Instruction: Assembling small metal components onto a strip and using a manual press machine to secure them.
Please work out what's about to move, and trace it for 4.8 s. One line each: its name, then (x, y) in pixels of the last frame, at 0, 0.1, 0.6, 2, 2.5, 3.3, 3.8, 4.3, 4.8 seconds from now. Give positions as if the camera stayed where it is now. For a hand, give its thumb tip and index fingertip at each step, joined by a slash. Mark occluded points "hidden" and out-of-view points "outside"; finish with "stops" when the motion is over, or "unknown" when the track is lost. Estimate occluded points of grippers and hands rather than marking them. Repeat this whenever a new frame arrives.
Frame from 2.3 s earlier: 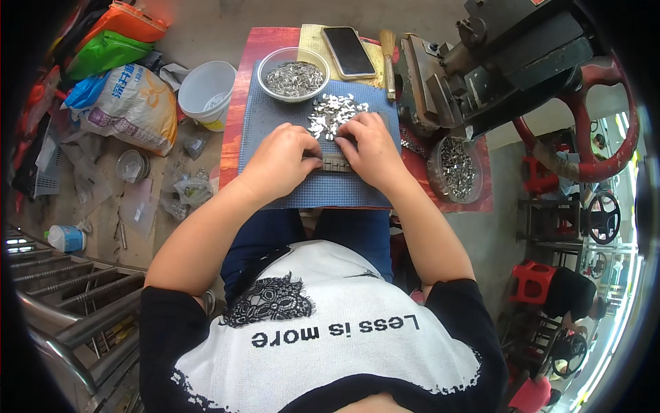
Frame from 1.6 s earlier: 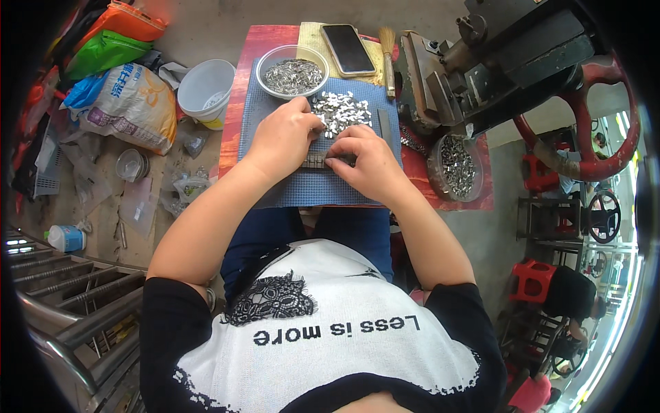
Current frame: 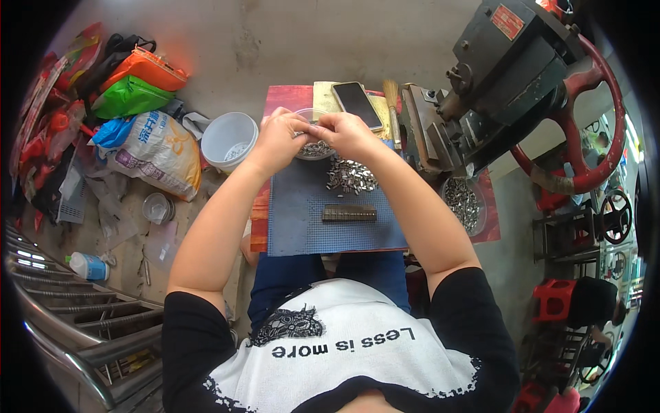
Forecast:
slotted metal jig bar: (350, 214) (350, 214) (350, 214) (350, 214) (327, 214) (336, 211) (342, 210) stops
left hand: (312, 139)/(313, 133) (309, 140)/(312, 136) (312, 140)/(317, 130) (327, 221)/(315, 205) (329, 220)/(319, 210) stops
right hand: (311, 131)/(321, 136) (309, 132)/(317, 137) (306, 130)/(317, 135) (329, 204)/(333, 199) (331, 208)/(335, 199) (349, 206)/(354, 199) (355, 207)/(361, 201) (360, 207)/(363, 201) (367, 208)/(369, 202)

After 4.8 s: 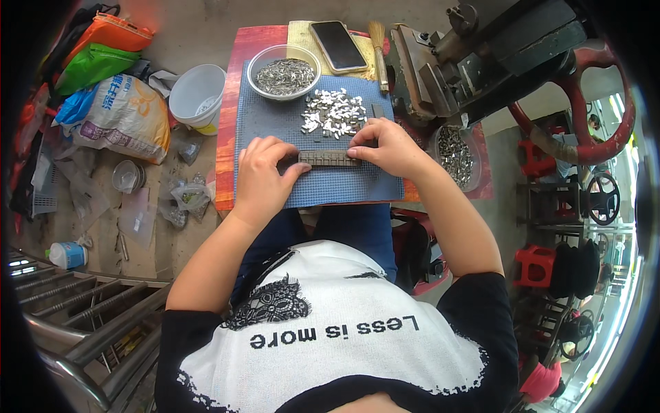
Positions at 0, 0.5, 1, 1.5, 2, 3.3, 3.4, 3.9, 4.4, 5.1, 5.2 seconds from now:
slotted metal jig bar: (326, 158) (326, 159) (326, 160) (324, 161) (324, 159) (435, 91) (434, 92) (433, 86) (431, 69) (439, 91) (447, 94)
flat metal cover strip: (378, 113) (378, 113) (376, 115) (332, 157) (326, 160) (441, 90) (441, 91) (441, 83) (438, 67) (449, 90) (460, 93)
red press handwheel: (572, 102) (572, 102) (572, 102) (572, 102) (572, 102) (572, 102) (572, 102) (578, 89) (579, 95) stops
left hand: (305, 167)/(295, 157) (304, 167)/(294, 157) (306, 167)/(297, 156) (300, 155)/(298, 154) (306, 163)/(299, 155) (441, 124)/(421, 49) (443, 125)/(419, 48) (437, 114)/(408, 35) (437, 95)/(413, 25) (445, 125)/(417, 44) (449, 128)/(438, 45)
right hand: (350, 155)/(352, 149) (349, 137)/(354, 134) (372, 121)/(379, 117) (351, 165)/(348, 149) (343, 170)/(341, 153) (452, 83)/(450, 89) (452, 84)/(450, 91) (572, 135)/(589, 149) (578, 137)/(592, 149) (551, 136)/(565, 156) (536, 141)/(542, 150)

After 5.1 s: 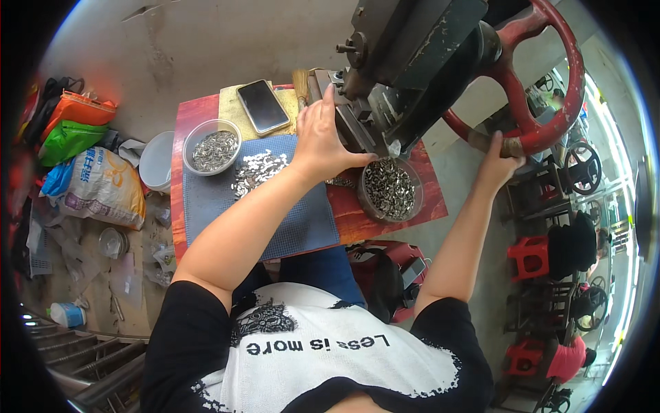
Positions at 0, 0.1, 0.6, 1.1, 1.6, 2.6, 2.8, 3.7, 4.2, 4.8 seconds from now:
slotted metal jig bar: (356, 129) (362, 130) (386, 174) (384, 165) (247, 227) (243, 228) stops
flat metal cover strip: (352, 130) (358, 131) (375, 175) (305, 183) (273, 178) stops
left hand: (370, 160)/(327, 88) (374, 163)/(341, 84) (377, 200)/(366, 116) (304, 187)/(287, 149) (251, 225)/(245, 213) (243, 224)/(240, 218) (240, 224)/(240, 218) (268, 193)/(267, 186) (242, 210)/(238, 203) (248, 224)/(246, 217)
right hand: (496, 133)/(519, 148) (480, 144)/(491, 151) (404, 174)/(410, 169) (376, 169)/(370, 169) (275, 201)/(275, 191) (295, 216)/(296, 211) (287, 197)/(290, 193) (287, 218)/(287, 209) (282, 196)/(282, 189) (279, 219)/(282, 212)

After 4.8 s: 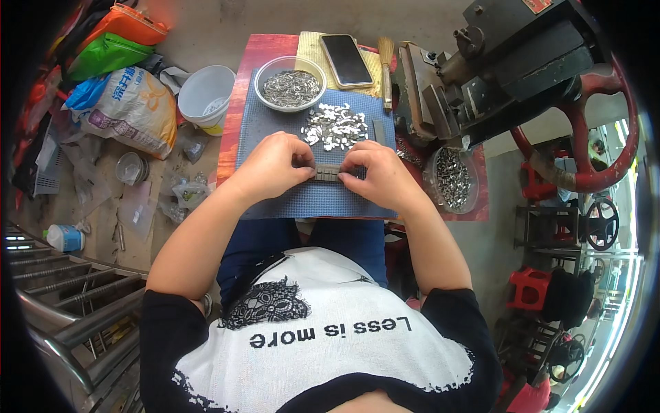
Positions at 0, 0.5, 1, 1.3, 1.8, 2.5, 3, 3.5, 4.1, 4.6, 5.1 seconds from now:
left hand: (308, 175)/(306, 167) (311, 154)/(308, 148) (309, 145)/(306, 137) (310, 153)/(308, 148) (317, 174)/(314, 168) (307, 182)/(306, 166) (288, 131)/(284, 115) (287, 98)/(294, 89) (292, 95)/(297, 85) (290, 85)/(296, 75) (289, 81)/(286, 74)
right hand: (343, 177)/(347, 171) (340, 148)/(342, 141) (336, 176)/(339, 173) (334, 152)/(335, 148) (344, 159)/(345, 152) (332, 178)/(331, 173) (343, 167)/(355, 166) (352, 156)/(358, 158) (293, 83)/(298, 87) (288, 76)/(301, 82) (288, 69)/(294, 72)

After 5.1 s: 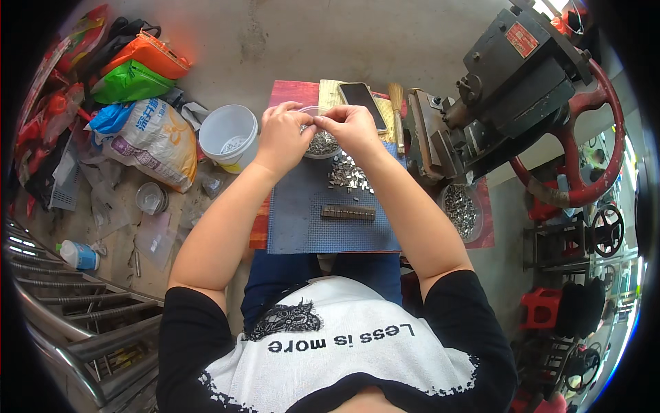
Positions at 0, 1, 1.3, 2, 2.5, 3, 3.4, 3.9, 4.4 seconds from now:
slotted metal jig bar: (348, 213) (348, 213) (330, 209) (330, 211) (331, 210) (343, 212) stops
left hand: (316, 129)/(312, 123) (316, 152)/(309, 145) (327, 216)/(317, 203) (328, 217)/(318, 205) stops
right hand: (314, 118)/(319, 120) (327, 137)/(330, 144) (327, 200)/(333, 196) (333, 205)/(337, 198) (337, 206)/(341, 200) (358, 208)/(362, 200) (370, 211)/(372, 204) (363, 208)/(364, 202) (352, 206)/(353, 199)

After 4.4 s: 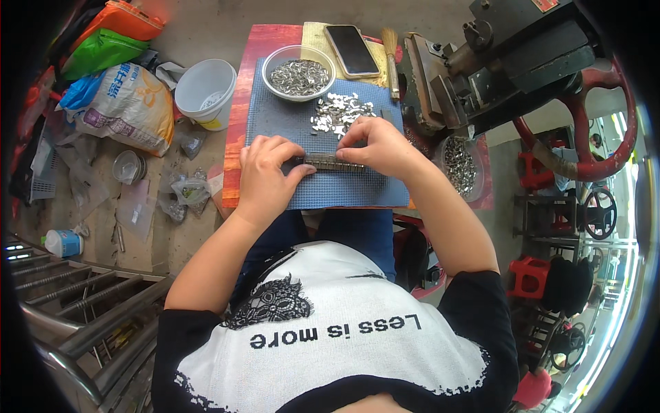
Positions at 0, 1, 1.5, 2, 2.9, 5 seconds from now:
flat metal cover strip: (387, 117) (390, 126) (330, 160) (330, 171) stops
left hand: (310, 169)/(300, 159) (312, 165)/(300, 155) (307, 157)/(303, 155) (310, 170)/(302, 158) (306, 176)/(299, 159) (323, 179)/(321, 163)
right hand: (340, 155)/(340, 148) (387, 140)/(397, 134) (346, 170)/(343, 154) (347, 177)/(344, 158) (341, 180)/(341, 164) (343, 173)/(342, 164)

